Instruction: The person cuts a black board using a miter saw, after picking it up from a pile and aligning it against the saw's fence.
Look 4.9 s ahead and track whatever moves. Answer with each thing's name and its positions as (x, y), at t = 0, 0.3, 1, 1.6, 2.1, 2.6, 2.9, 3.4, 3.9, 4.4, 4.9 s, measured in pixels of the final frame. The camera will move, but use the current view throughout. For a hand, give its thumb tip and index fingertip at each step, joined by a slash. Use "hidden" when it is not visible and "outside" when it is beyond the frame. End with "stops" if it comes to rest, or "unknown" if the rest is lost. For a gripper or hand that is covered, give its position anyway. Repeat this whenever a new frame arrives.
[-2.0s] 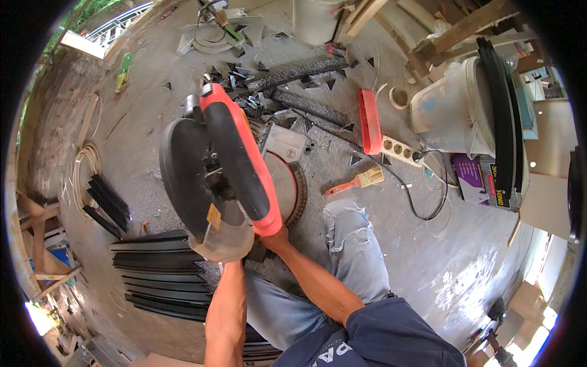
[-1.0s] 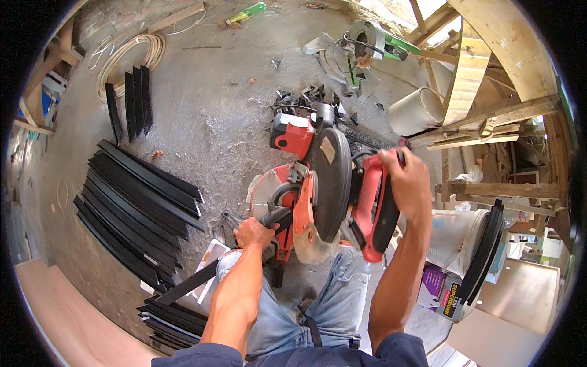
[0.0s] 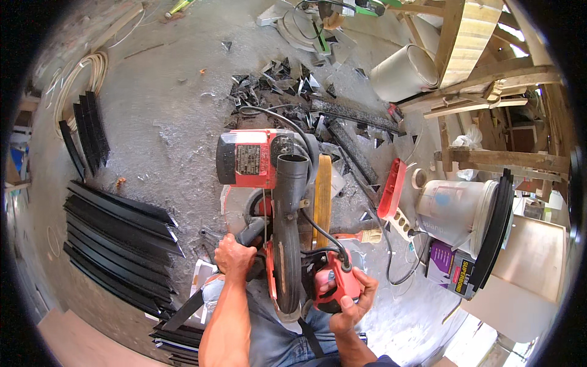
long narrow black board: (246, 238) (248, 238) (248, 239) (247, 238) (247, 235) (248, 231) (250, 229) stops
left hand: (247, 249)/(234, 243) (248, 251)/(233, 244) (247, 250)/(233, 245) (247, 249)/(233, 244) (244, 250)/(233, 243) (252, 242)/(234, 241) (251, 244)/(235, 241) (256, 239)/(236, 240) stops
right hand: (344, 295)/(357, 270) (355, 300)/(358, 271) (362, 299)/(363, 270) (366, 304)/(358, 272) (359, 303)/(336, 276) (370, 284)/(339, 266) (370, 274)/(338, 267) (372, 270)/(337, 269) (374, 270)/(338, 270) stops

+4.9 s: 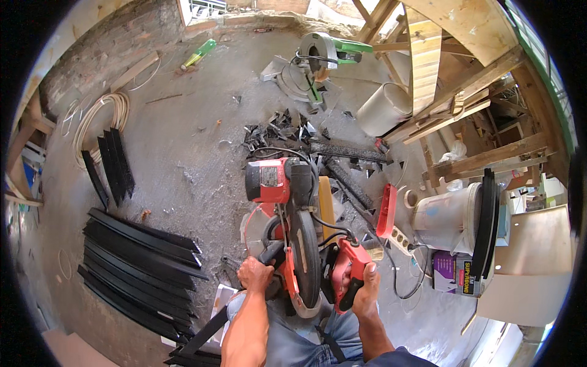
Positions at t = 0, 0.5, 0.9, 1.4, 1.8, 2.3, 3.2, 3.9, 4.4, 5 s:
right hand: (375, 265)/(346, 272) (374, 269)/(346, 274) (372, 272)/(344, 276) (368, 275)/(337, 277) (363, 276)/(337, 274) stops

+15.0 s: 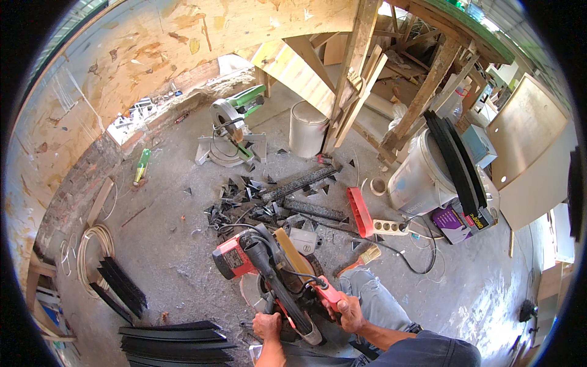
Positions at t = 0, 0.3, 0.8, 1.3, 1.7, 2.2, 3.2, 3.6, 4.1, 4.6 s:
red and black miter saw: (272, 278) (272, 277) (273, 277) (273, 277) (272, 277) (272, 277) (277, 281) (282, 284) (290, 287) (288, 288)
long narrow black board: (270, 307) (269, 307) (269, 307) (269, 307) (268, 306) (269, 307) (273, 334) (265, 341) (259, 350) (258, 361)
left hand: (275, 316)/(265, 319) (275, 316)/(265, 319) (274, 317)/(265, 319) (274, 317)/(265, 319) (273, 316)/(264, 319) (274, 316)/(264, 319) (268, 313)/(259, 318) (262, 316)/(255, 316) (253, 324)/(243, 332) (256, 347)/(253, 349)
right hand: (344, 302)/(328, 306) (344, 303)/(327, 306) (343, 304)/(328, 306) (343, 304)/(329, 308) (343, 304)/(329, 308) (343, 306)/(329, 310) (332, 311)/(326, 306) (317, 313)/(323, 303) (316, 310)/(323, 303) (311, 314)/(317, 303)

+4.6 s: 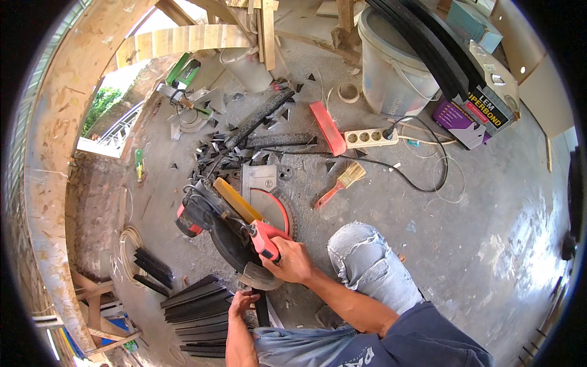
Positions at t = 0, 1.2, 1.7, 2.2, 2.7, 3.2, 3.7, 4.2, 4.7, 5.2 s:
long narrow black board: (261, 307) (233, 298) (235, 291) (232, 287) (229, 283) (231, 284) (228, 283) stops
left hand: (256, 294)/(257, 296) (234, 298)/(232, 296) (235, 295)/(233, 292) (232, 292)/(229, 291) (230, 290)/(228, 287) (231, 288)/(229, 284) (228, 287)/(224, 282) stops
right hand: (264, 257)/(271, 244) (264, 255)/(271, 243) (266, 251)/(272, 242) (268, 246)/(276, 239) (270, 244)/(277, 239) (274, 237)/(280, 233) stops

